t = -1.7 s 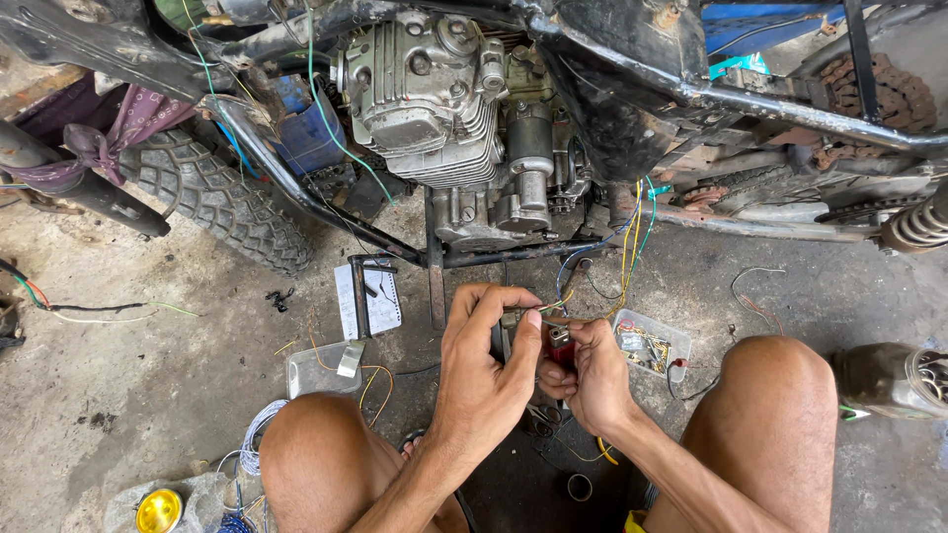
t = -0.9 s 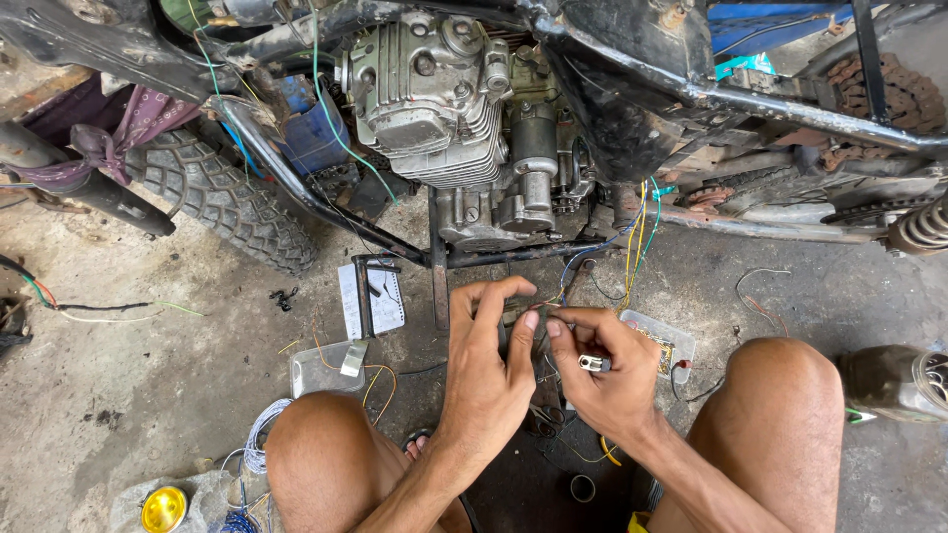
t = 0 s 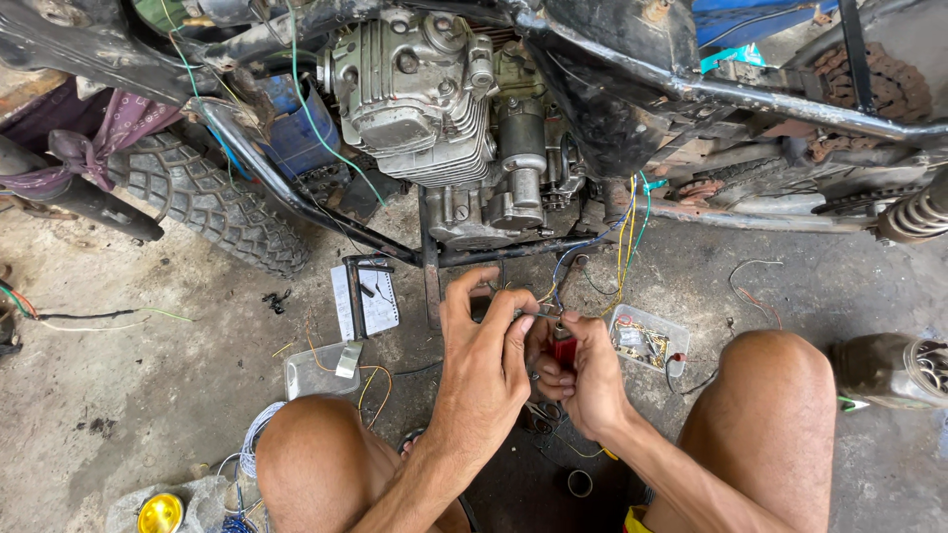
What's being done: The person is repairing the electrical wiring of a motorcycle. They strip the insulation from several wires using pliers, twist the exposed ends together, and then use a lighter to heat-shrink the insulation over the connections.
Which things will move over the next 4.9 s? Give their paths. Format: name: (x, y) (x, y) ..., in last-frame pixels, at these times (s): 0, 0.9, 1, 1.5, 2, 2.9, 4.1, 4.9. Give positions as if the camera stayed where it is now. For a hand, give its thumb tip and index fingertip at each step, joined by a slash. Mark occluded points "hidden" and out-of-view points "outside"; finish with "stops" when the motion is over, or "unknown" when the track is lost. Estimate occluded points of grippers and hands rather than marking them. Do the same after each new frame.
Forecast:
red lighter: (564, 346) (580, 338) (610, 322) (582, 335) (566, 337) (573, 338) (576, 332) (567, 338)
left hand: (516, 322)/(533, 312) (524, 320)/(541, 299) (526, 321)/(542, 298) (524, 318)/(539, 300) (531, 322)/(547, 306) (530, 322)/(545, 305) (526, 318)/(542, 302) (536, 325)/(552, 311)
right hand: (568, 319)/(541, 351) (573, 306)/(559, 326) (566, 305)/(564, 311) (594, 302)/(554, 338) (581, 322)/(543, 319) (584, 325)/(551, 334) (583, 316)/(562, 325) (578, 324)/(548, 328)

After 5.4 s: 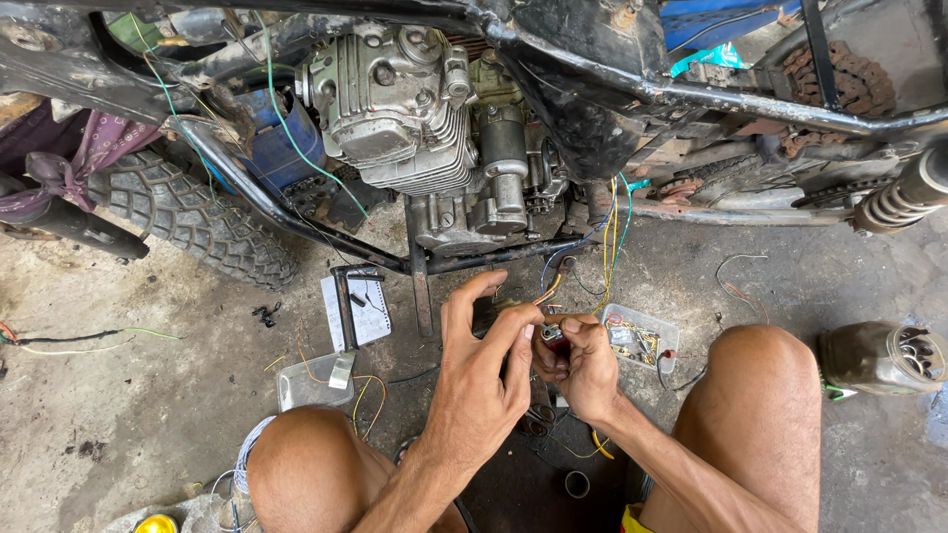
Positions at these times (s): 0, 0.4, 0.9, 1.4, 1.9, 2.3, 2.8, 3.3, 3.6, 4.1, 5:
red lighter: (555, 339) (559, 340) (558, 342) (555, 340) (559, 341) (562, 340) (556, 342) (569, 337) (595, 335) (610, 344) (579, 359)
grey electrical module with connector and short wires: (492, 312) (491, 311) (491, 312) (494, 313) (490, 313) (488, 311) (492, 314) (489, 312) (490, 312) (510, 316) (466, 299)
left hand: (519, 331)/(536, 318) (517, 330)/(532, 314) (519, 332)/(534, 316) (521, 334)/(538, 320) (518, 332)/(534, 317) (516, 331)/(531, 316) (519, 331)/(536, 318) (517, 330)/(534, 316) (513, 327)/(534, 312) (508, 352)/(551, 316) (483, 311)/(508, 303)
right hand: (565, 323)/(543, 327) (570, 329)/(543, 328) (568, 328)/(540, 329) (570, 326)/(549, 327) (569, 328)/(542, 329) (572, 330)/(546, 324) (566, 326)/(538, 328) (588, 328)/(550, 352) (551, 334)/(549, 340) (563, 348)/(565, 358) (580, 332)/(565, 387)

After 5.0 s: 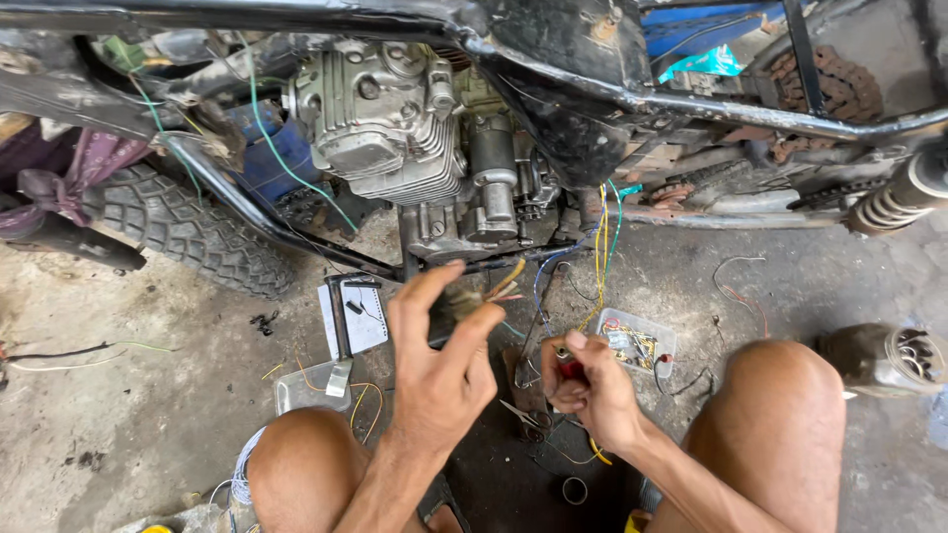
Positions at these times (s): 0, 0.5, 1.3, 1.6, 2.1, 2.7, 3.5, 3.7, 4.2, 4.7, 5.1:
red lighter: (570, 366) (558, 364) (561, 363) (562, 363) (575, 353) (593, 385) (608, 356) (607, 366) (596, 374) (620, 382) (622, 402)
grey electrical module with connector and short wires: (453, 308) (500, 327) (502, 330) (500, 330) (493, 327) (432, 287) (486, 324) (493, 334) (487, 334) (515, 347) (505, 348)
left hand: (472, 319)/(496, 312) (512, 336)/(541, 336) (518, 339)/(544, 340) (515, 339)/(542, 340) (498, 336)/(537, 335) (448, 302)/(466, 279) (510, 338)/(524, 329) (513, 334)/(524, 309) (510, 331)/(515, 311) (541, 353)/(534, 326) (531, 361)/(525, 339)
right hand: (570, 339)/(557, 393) (571, 353)/(550, 352) (572, 347)/(548, 347) (574, 347)/(546, 347) (596, 347)/(551, 366) (552, 408)/(547, 410) (552, 334)/(565, 314) (551, 329)/(556, 317) (548, 338)/(552, 333) (573, 350)/(580, 341) (572, 358)/(579, 355)

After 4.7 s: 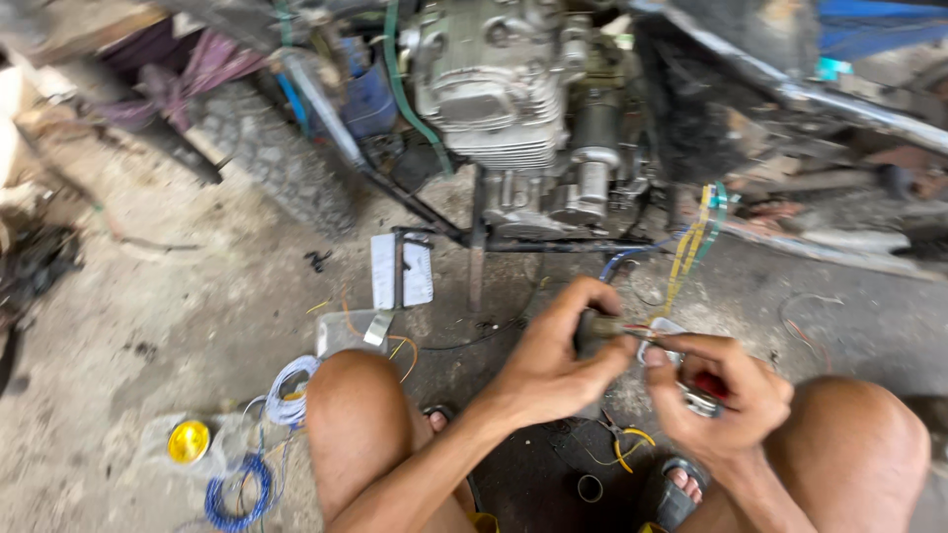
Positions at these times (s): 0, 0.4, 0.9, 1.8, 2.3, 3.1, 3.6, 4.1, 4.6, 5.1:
red lighter: (704, 392) (699, 413) (660, 411) (675, 411) (666, 418) (660, 458) (672, 435) (666, 430) (695, 413) (706, 409)
grey electrical module with connector and short wires: (595, 333) (580, 332) (555, 346) (575, 357) (572, 357) (559, 364) (552, 360) (563, 358) (573, 357) (583, 355)
left hand: (626, 345)/(622, 316) (612, 351)/(606, 328) (566, 363)/(557, 335) (583, 379)/(589, 350) (581, 389)/(586, 344) (573, 379)/(576, 330) (575, 370)/(571, 323) (589, 376)/(574, 328) (595, 375)/(576, 333) (602, 380)/(586, 335)
right hand: (657, 349)/(666, 341) (649, 357)/(659, 355) (616, 365)/(616, 357) (632, 370)/(631, 368) (621, 371)/(622, 361) (625, 400)/(638, 391) (618, 388)/(622, 389) (606, 395)/(610, 399) (637, 378)/(641, 362) (637, 372)/(645, 347)

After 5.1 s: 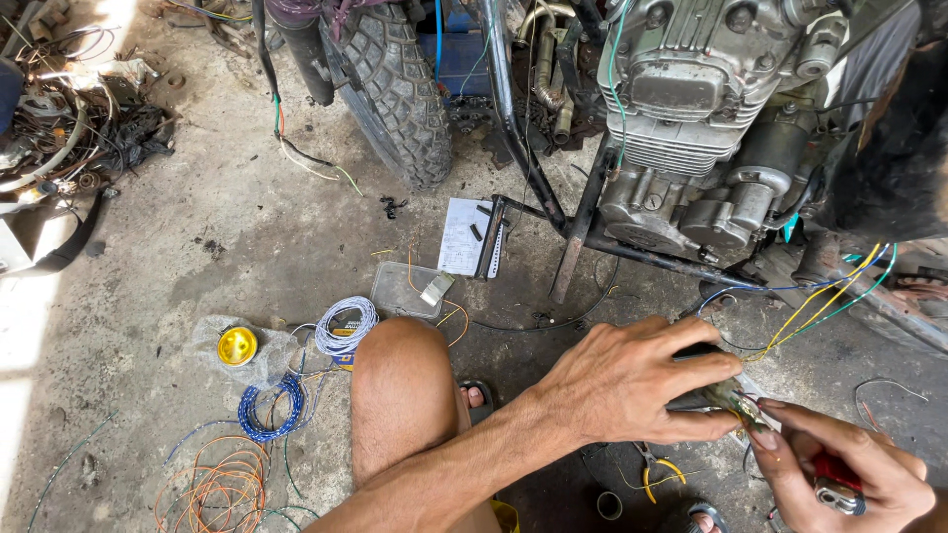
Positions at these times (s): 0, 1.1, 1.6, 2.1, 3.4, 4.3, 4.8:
red lighter: (837, 486) (829, 496) (814, 445) (721, 425) stops
grey electrical module with connector and short wires: (705, 388) (711, 377) (687, 363) (726, 364) stops
left hand: (738, 424)/(729, 371) (715, 415)/(732, 343) (700, 396)/(720, 337) (725, 369)/(750, 344) (728, 377)/(756, 355) (720, 370)/(753, 349) (715, 372)/(753, 351)
right hand: (756, 422)/(775, 399) (786, 411)/(796, 402) (764, 419)/(747, 397) (742, 416)/(694, 417) (739, 419)/(692, 405) (741, 424)/(698, 415) (735, 416)/(687, 398)

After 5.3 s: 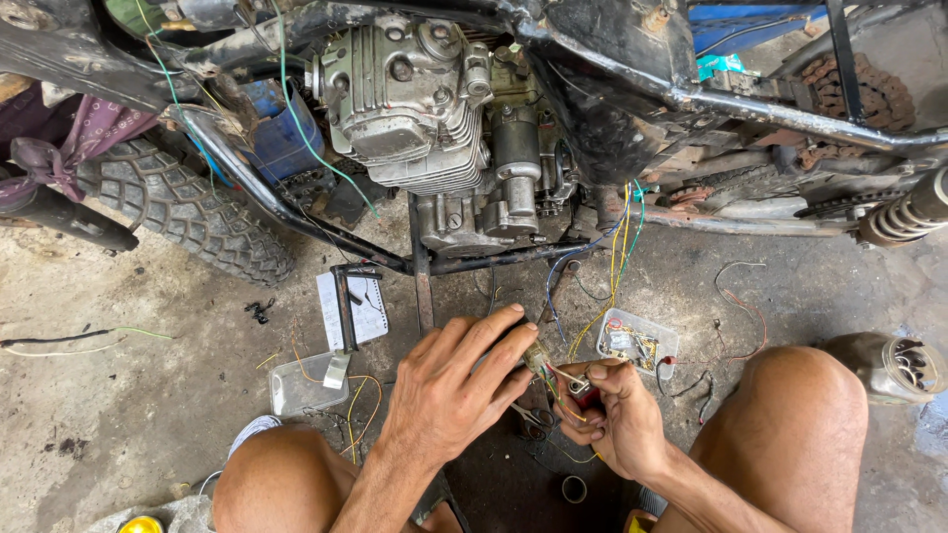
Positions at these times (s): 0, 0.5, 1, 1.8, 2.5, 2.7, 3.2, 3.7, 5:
red lighter: (584, 392) (618, 361) (624, 365) (707, 377) (669, 366) (739, 417) (623, 360) (630, 351) (626, 338)
grey electrical module with connector and short wires: (521, 351) (519, 350) (530, 348) (476, 337) (473, 334) (474, 335) (477, 333) (516, 358) (548, 361)
left hand: (522, 358)/(530, 329) (519, 358)/(527, 330) (525, 345)/(534, 321) (502, 359)/(469, 307) (516, 339)/(467, 298) (518, 338)/(470, 299) (523, 336)/(475, 297) (546, 366)/(526, 316) (552, 390)/(573, 330)
right hand: (595, 378)/(557, 383) (593, 381)/(579, 380) (579, 377)/(588, 393) (645, 377)/(647, 392) (620, 351)/(626, 378) (703, 359)/(685, 369) (590, 343)/(591, 356) (589, 341)/(565, 347) (592, 339)/(568, 291)

